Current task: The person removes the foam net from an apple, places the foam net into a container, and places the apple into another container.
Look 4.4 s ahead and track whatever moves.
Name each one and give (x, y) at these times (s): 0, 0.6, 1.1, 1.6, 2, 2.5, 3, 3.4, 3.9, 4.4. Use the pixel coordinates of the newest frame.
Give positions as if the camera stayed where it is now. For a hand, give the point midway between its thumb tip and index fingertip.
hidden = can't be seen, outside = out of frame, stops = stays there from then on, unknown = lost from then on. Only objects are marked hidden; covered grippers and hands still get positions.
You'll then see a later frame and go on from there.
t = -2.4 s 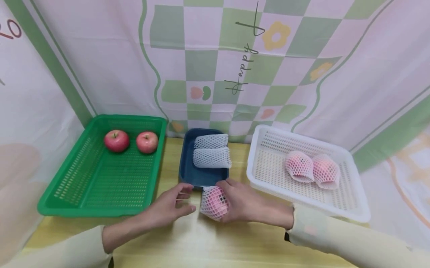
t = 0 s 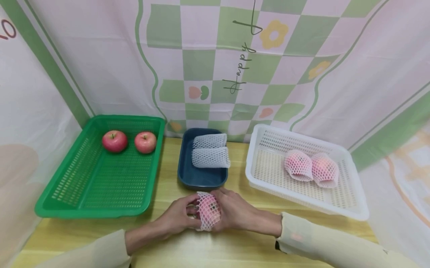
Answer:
red apple: (209, 211) (206, 208) (204, 208) (202, 207) (200, 207) (199, 208) (194, 201) (185, 189) (170, 166) (148, 155)
white foam net: (209, 211) (209, 209) (210, 209) (212, 208) (220, 207) (225, 192) (220, 157) (213, 138) (204, 138) (209, 139)
left hand: (213, 211) (215, 210) (212, 208) (211, 207) (211, 206) (208, 206) (203, 199) (194, 186) (179, 165) (157, 153)
right hand: (218, 214) (216, 213) (217, 212) (222, 207) (232, 202) (238, 186) (238, 158) (230, 136) (216, 132) (229, 125)

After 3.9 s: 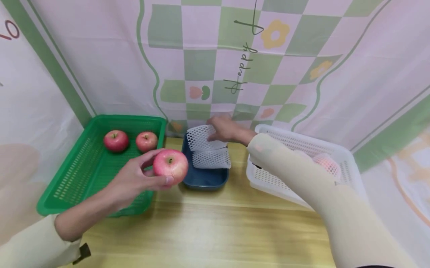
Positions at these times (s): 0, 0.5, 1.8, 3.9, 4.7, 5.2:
red apple: (171, 166) (149, 154) (114, 156) hidden (109, 163) (107, 163)
red apple: (299, 164) (299, 164) (299, 164) (296, 162) (289, 150) (281, 146)
white foam net: (300, 166) (300, 166) (300, 166) (295, 163) (289, 152) (280, 148)
left hand: (180, 165) (158, 153) (119, 153) unknown
right hand: (217, 132) (230, 125) (304, 154) (301, 166) (299, 152) (291, 146)

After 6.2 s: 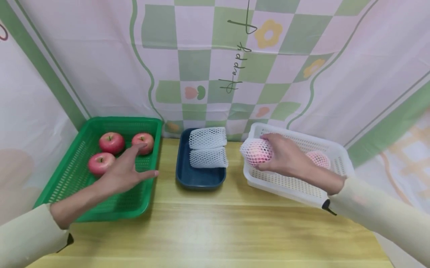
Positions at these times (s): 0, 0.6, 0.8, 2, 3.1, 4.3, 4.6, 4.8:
red apple: (259, 153) (246, 163) (241, 168) (224, 192) (216, 207) (212, 210) stops
white foam net: (257, 152) (243, 162) (238, 167) (220, 192) (212, 207) (209, 210) stops
left hand: (162, 157) (176, 167) (180, 172) (198, 193) (202, 203) (214, 210) stops
right hand: (268, 153) (254, 162) (250, 168) (234, 191) (226, 208) (220, 209) stops

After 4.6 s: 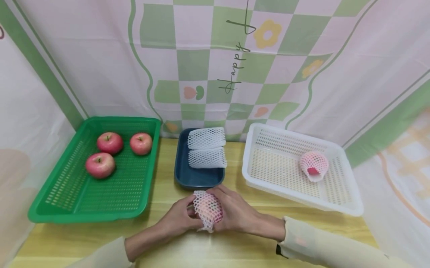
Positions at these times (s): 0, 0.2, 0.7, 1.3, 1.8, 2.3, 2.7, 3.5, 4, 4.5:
red apple: (210, 210) (209, 211) (206, 211) (200, 209) (197, 210) (196, 208) (190, 200) (153, 160) (136, 150) (132, 155)
white foam net: (208, 211) (207, 212) (208, 212) (217, 209) (227, 199) (221, 176) (209, 166) (199, 172) (200, 171) (202, 175)
left hand: (213, 210) (214, 211) (213, 210) (210, 208) (206, 208) (204, 208) (198, 198) (160, 159) (145, 148) (140, 153)
right hand: (217, 210) (216, 211) (218, 211) (230, 205) (240, 192) (236, 171) (225, 163) (215, 168) (216, 166) (234, 158)

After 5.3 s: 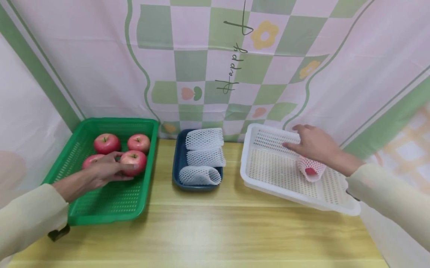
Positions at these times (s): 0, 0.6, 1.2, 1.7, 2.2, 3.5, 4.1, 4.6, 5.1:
red apple: (311, 166) (311, 166) (311, 165) (312, 164) (310, 163) (292, 151) (277, 150) (263, 157) (248, 167)
white foam net: (311, 167) (311, 167) (311, 166) (311, 165) (310, 165) (291, 151) (275, 150) (261, 157) (246, 167)
right hand: (298, 137) (320, 159) (315, 165) (310, 166) (313, 167) (300, 156) (285, 151) (270, 157) (256, 167)

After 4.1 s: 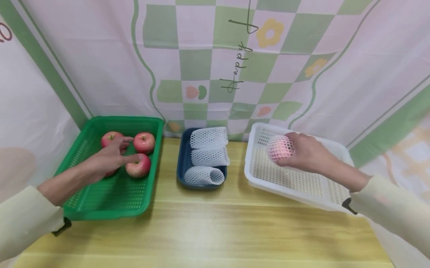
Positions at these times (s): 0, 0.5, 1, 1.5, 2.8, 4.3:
red apple: (282, 150) (267, 157) (252, 166) (243, 174) (226, 203) (213, 213)
white foam net: (280, 150) (265, 157) (250, 166) (241, 174) (224, 203) (211, 213)
left hand: (145, 147) (158, 152) (173, 160) (188, 172) (206, 199) (209, 210)
right hand: (290, 150) (275, 157) (260, 167) (251, 174) (235, 203) (221, 213)

